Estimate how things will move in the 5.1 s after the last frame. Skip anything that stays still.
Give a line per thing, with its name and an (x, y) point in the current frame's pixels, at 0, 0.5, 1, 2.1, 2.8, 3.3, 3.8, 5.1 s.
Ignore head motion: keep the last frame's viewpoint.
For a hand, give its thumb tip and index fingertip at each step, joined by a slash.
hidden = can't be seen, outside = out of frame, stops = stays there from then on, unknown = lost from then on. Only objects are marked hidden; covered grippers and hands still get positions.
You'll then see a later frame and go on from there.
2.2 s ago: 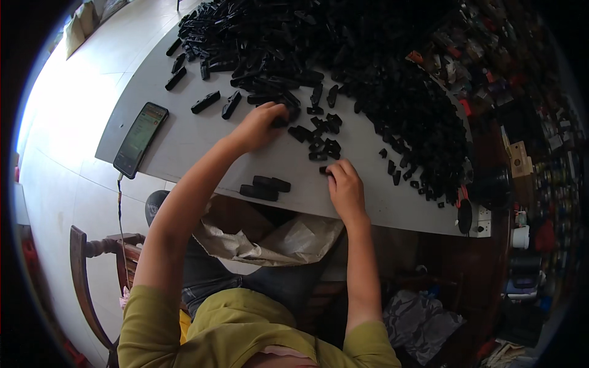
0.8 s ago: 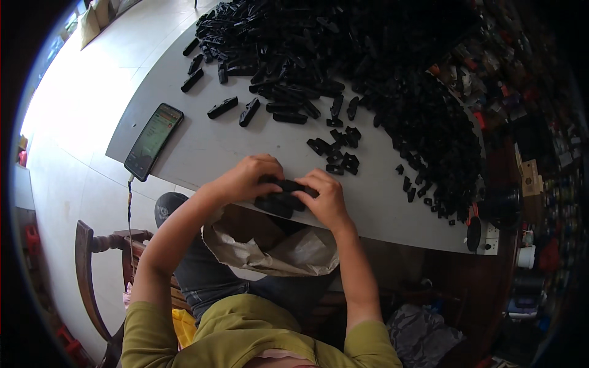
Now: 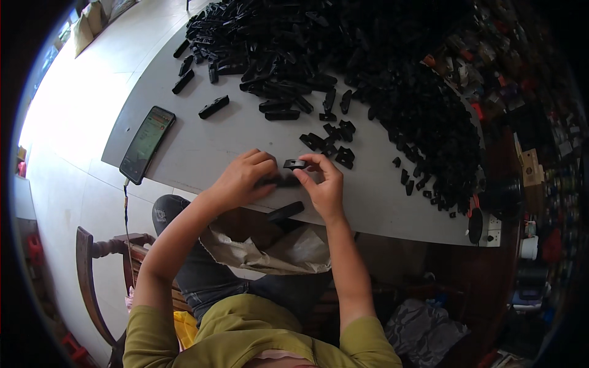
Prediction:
long black plastic piece: (276, 180) (280, 182) (280, 201) stops
long black plastic piece: (282, 115) (282, 115) (282, 115) (286, 174) (288, 179) (288, 188) stops
long black plastic piece: (214, 107) (214, 107) (214, 107) (214, 107) (214, 107) (215, 107) (261, 157) (284, 160)
small black plastic clip: (295, 164) (307, 182) hidden hidden hidden hidden hidden hidden
small black plastic clip: (345, 157) (345, 157) (345, 157) (304, 171) (310, 185) hidden hidden hidden
small black plastic clip: hidden hidden hidden (310, 141) (310, 141) (311, 141) (317, 140) (307, 162)
left hand: (270, 187)/(266, 177) (274, 195)/(274, 183) (277, 168)/(282, 156) (272, 178)/(278, 167) (272, 182)/(278, 173) (212, 118)/(212, 104) (257, 163)/(259, 154) (270, 166)/(274, 155)
right hand: (297, 171)/(304, 159) (301, 188)/(303, 176) (309, 177)/(311, 166) (307, 179)/(306, 166) (298, 187)/(299, 171) (320, 148)/(311, 135) (314, 144)/(323, 137) (301, 169)/(305, 155)

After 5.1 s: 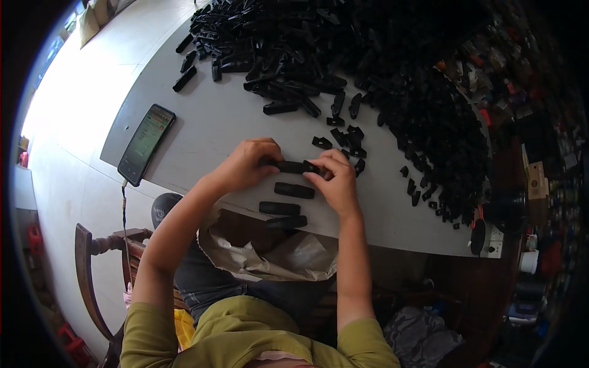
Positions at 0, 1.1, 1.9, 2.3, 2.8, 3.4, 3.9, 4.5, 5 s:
long black plastic piece: (288, 167) (288, 170) (286, 184) (286, 184) (286, 184) (286, 184) (286, 184) (286, 184) hidden
long black plastic piece: (281, 108) (281, 108) (275, 127) (292, 156) (296, 157) (301, 157) (302, 156) (308, 157) (291, 224)
small black plastic clip: hidden hidden (339, 143) (315, 158) (315, 164) (319, 162) (318, 160) (326, 164) hidden
left hand: (273, 171)/(278, 160) (278, 172)/(279, 162) (284, 133)/(276, 119) (287, 160)/(289, 149) (290, 165)/(294, 153) (293, 164)/(296, 151) (295, 163)/(297, 154) (296, 160)/(297, 153) (284, 143)/(290, 132)
right hand: (305, 175)/(310, 161) (306, 180)/(310, 166) (337, 145)/(338, 132) (309, 157)/(314, 145) (303, 166)/(304, 149) (309, 164)/(312, 150) (312, 163)/(314, 149) (315, 166)/(316, 152) (311, 219)/(311, 201)

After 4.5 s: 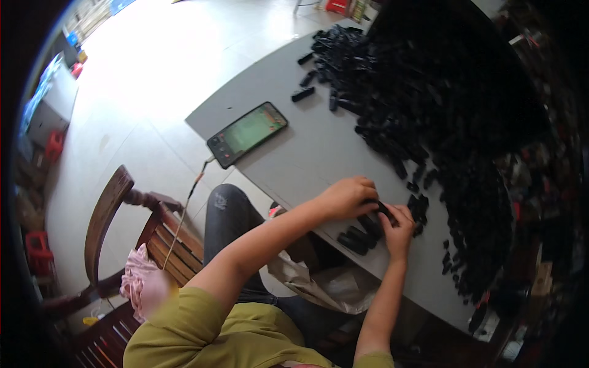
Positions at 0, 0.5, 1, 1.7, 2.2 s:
long black plastic piece: (380, 206) (349, 257) hidden hidden hidden
long black plastic piece: hidden hidden (381, 189) (365, 225) (355, 228)
small black plastic clip: hidden hidden (412, 223) (384, 232) (373, 239)
left hand: (370, 205)/(372, 199) (364, 187)/(372, 180) (373, 191)/(387, 185) (352, 230)/(363, 221) (349, 232)/(357, 223)
right hand: (378, 214)/(384, 203) (363, 257)/(369, 243) (407, 226)/(415, 217) (380, 238)/(390, 232) (362, 241)/(371, 230)

